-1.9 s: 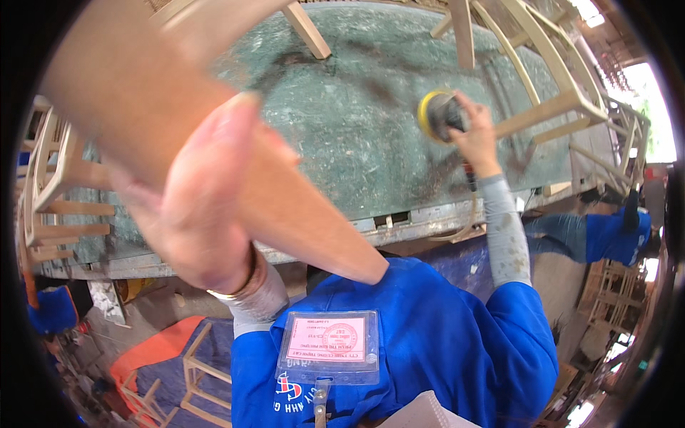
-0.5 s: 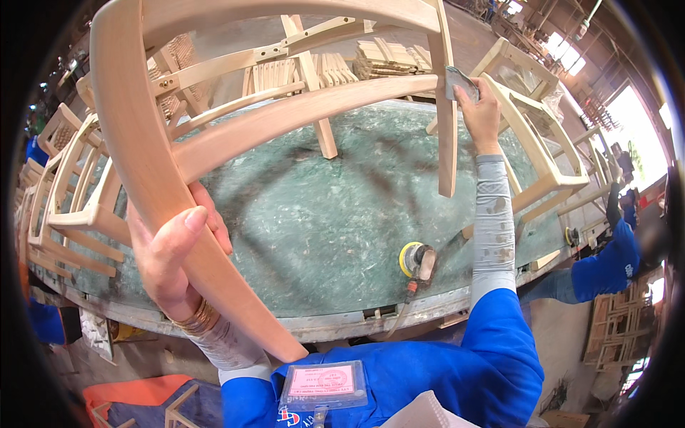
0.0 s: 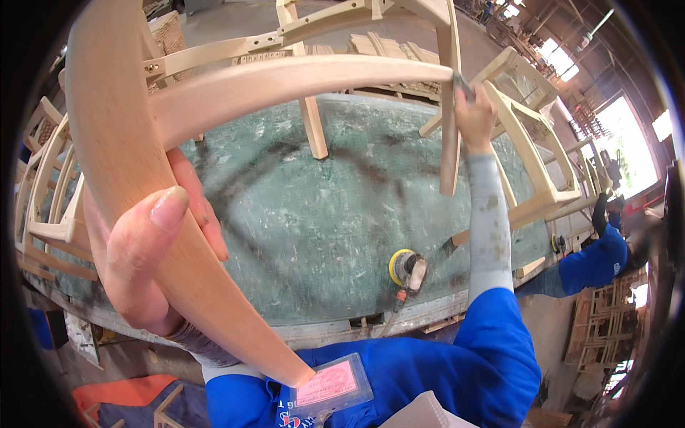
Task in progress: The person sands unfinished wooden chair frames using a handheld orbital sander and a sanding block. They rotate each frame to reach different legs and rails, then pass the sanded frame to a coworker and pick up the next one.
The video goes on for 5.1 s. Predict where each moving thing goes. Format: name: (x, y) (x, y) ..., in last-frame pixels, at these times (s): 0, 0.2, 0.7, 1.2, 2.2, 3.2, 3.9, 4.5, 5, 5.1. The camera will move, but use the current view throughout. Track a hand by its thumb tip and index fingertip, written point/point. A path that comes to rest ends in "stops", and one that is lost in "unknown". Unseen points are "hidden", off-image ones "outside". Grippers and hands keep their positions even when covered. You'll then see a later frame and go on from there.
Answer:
wooden chair frame: (284, 80) (296, 61) (312, 46) (299, 65) (258, 84) (250, 102) (236, 111) (255, 96) stops
grey sandpaper piece: (462, 86) (463, 70) (463, 62) (466, 68) (466, 80) (465, 100) (456, 113) (455, 85) (457, 92) (451, 111)
left hand: (162, 190)/(182, 124) (163, 151)/(188, 106) (160, 117)/(189, 107) (132, 157)/(160, 114) (101, 173)/(133, 135) (99, 187)/(127, 146) (97, 189)/(124, 153) (98, 180)/(122, 145) stops
right hand: (458, 85)/(466, 87) (458, 77)/(466, 80) (459, 66)/(468, 72) (461, 74)/(470, 82) (462, 87)/(470, 96) (459, 104)/(467, 114) (454, 105)/(462, 114) (449, 90)/(457, 100) (453, 96)/(460, 105) (449, 109)/(456, 117)

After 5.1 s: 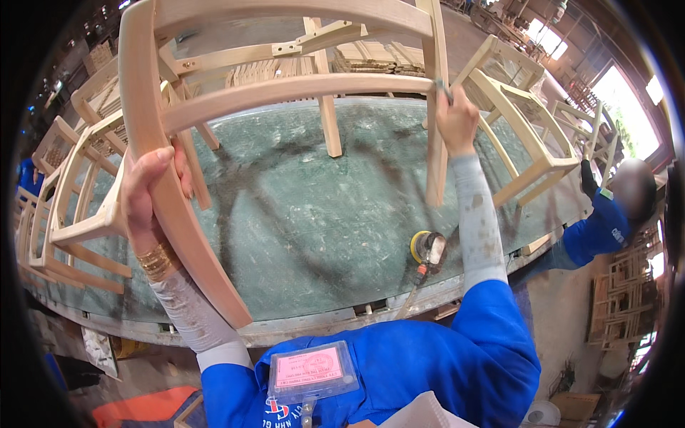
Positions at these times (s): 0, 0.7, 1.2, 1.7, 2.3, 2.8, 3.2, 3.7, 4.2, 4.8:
wooden chair frame: (298, 88) (299, 93) (239, 152) (301, 97) (316, 100) (299, 122) (294, 126) (312, 100) (312, 98) (306, 99)
orbital sander with yellow pad: (428, 248) (428, 248) (428, 248) (428, 248) (427, 240) (472, 198) (488, 75) (469, 85) (436, 251) (417, 264)
grey sandpaper piece: (443, 92) (443, 99) (347, 294) (293, 321) stops
left hand: (163, 148)/(174, 128) (161, 156)/(172, 135) (155, 145)/(171, 146) (166, 146)/(175, 156) (150, 149)/(170, 157) (141, 170)/(164, 177) (147, 170)/(167, 175) (149, 144)/(172, 159) (125, 141)/(168, 161) (145, 123)/(188, 126)
right hand: (442, 92)/(448, 98) (439, 102)/(447, 107) (347, 299)/(349, 292) (306, 314)/(307, 290) (423, 236)/(440, 225) (464, 209)/(482, 185) (465, 88)/(490, 56) (459, 94)/(474, 59) (435, 254)/(449, 228) (416, 261)/(429, 240)

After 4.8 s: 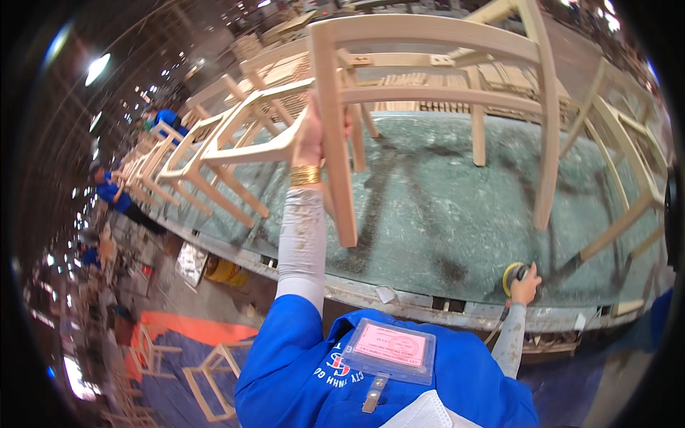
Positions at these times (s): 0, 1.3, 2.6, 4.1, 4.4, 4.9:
wooden chair frame: (433, 95) (399, 125) (430, 149) (453, 142) (450, 134) (447, 141)
grey sandpaper piece: (386, 294) (386, 294) (340, 80) (339, 76) (377, 103) (333, 66)
left hand: (310, 92)/(344, 101) (319, 89)/(348, 98) (337, 144)/(360, 144) (332, 139)/(358, 144) stops
right hand: (518, 281)/(535, 262) (426, 287)/(434, 273) (343, 80)/(351, 82) (340, 70)/(345, 72) (371, 101)/(377, 101) (337, 65)/(343, 68)

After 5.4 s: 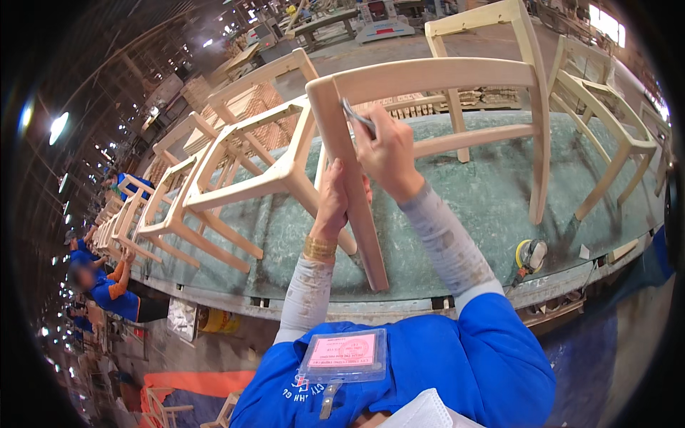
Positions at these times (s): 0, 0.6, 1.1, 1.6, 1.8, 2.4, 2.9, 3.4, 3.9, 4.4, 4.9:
wooden chair frame: (447, 142) (452, 145) (442, 141) (452, 139) (447, 144) (450, 128) (479, 91) (517, 71) (554, 98) (536, 101) (505, 85)
grey sandpaper piece: (359, 118) (341, 69) (387, 122) (345, 62) (353, 94) (430, 220) (521, 234) (573, 245) (612, 255) hidden hidden
left hand: (334, 158)/(360, 168) (338, 161)/(361, 173) (338, 157)/(356, 163) (342, 153)/(360, 162) (341, 156)/(358, 164) (352, 141)/(375, 139) (494, 113)/(497, 111) (393, 109)/(368, 100) (410, 124)/(418, 143) (379, 167)/(392, 182) (384, 181)/(409, 192)
right hand: (362, 110)/(368, 112) (344, 81)/(350, 82) (377, 122)/(382, 123) (345, 75)/(352, 77) (346, 87)/(353, 90) (431, 224)/(431, 215) (517, 230)/(513, 217) (583, 228)/(569, 221) (596, 239)/(583, 233) (606, 222)/(594, 216) (631, 183)/(624, 182)

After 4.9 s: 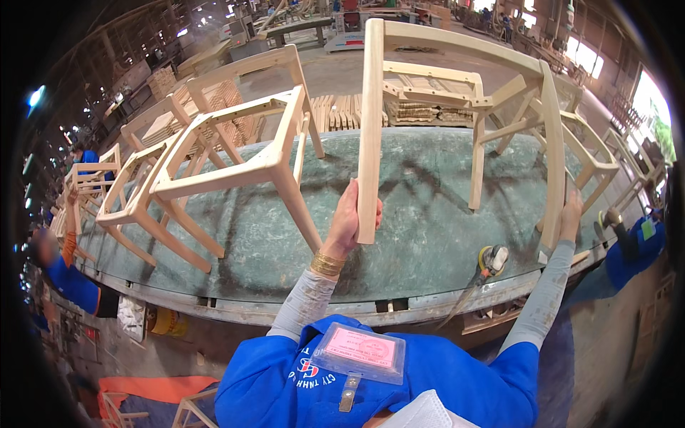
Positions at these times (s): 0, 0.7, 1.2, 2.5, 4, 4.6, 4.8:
wooden chair frame: (466, 102) (431, 108) (424, 135) (459, 106) (482, 127) (485, 132) (484, 136)
orbital sander with yellow pad: (492, 259) (492, 259) (492, 259) (483, 251) (578, 194) (582, 188) (584, 186)
grey sandpaper piece: hidden (388, 263) (417, 273) (314, 296) stops
left hand: (350, 181)/(372, 193) (360, 202)/(381, 208) (364, 207)/(387, 209) (346, 211)/(378, 210) (368, 205)/(381, 205) (368, 214)/(380, 211) (368, 222)/(380, 217)
right hand: (575, 186)/(569, 186) (396, 260)/(398, 252) (430, 274)/(435, 266) (474, 257)/(499, 249) (570, 211)/(599, 192) (567, 204)/(601, 182) (570, 201)/(602, 176)

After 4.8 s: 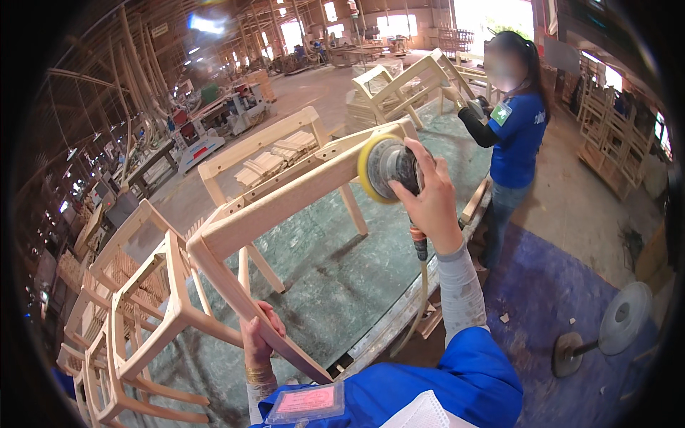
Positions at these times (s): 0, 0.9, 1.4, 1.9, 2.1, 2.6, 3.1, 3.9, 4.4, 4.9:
wooden chair frame: (300, 193) (276, 197) (248, 213) (260, 228) (241, 225) (237, 232) (217, 237) (219, 255) stops
orbital sander with yellow pad: (390, 169) (387, 155) (333, 301) (301, 346) (302, 354) (340, 375) (285, 285) (263, 274) (257, 259) (258, 255)
left hand: (255, 318)/(268, 307) (260, 303)/(277, 295) (214, 226)/(242, 224) (222, 197)/(239, 194) (223, 207)/(247, 208) (229, 170)/(236, 169) (199, 198)/(204, 198) (200, 217)/(207, 215) stops
right hand: (396, 185)/(408, 141) (397, 171)/(402, 127) (355, 314)/(334, 282) (320, 367)/(295, 346) (320, 378)/(302, 360) (359, 404)/(325, 388) (308, 331)/(249, 304) (267, 302)/(238, 290) (262, 290)/(230, 278) (267, 287)/(221, 268)

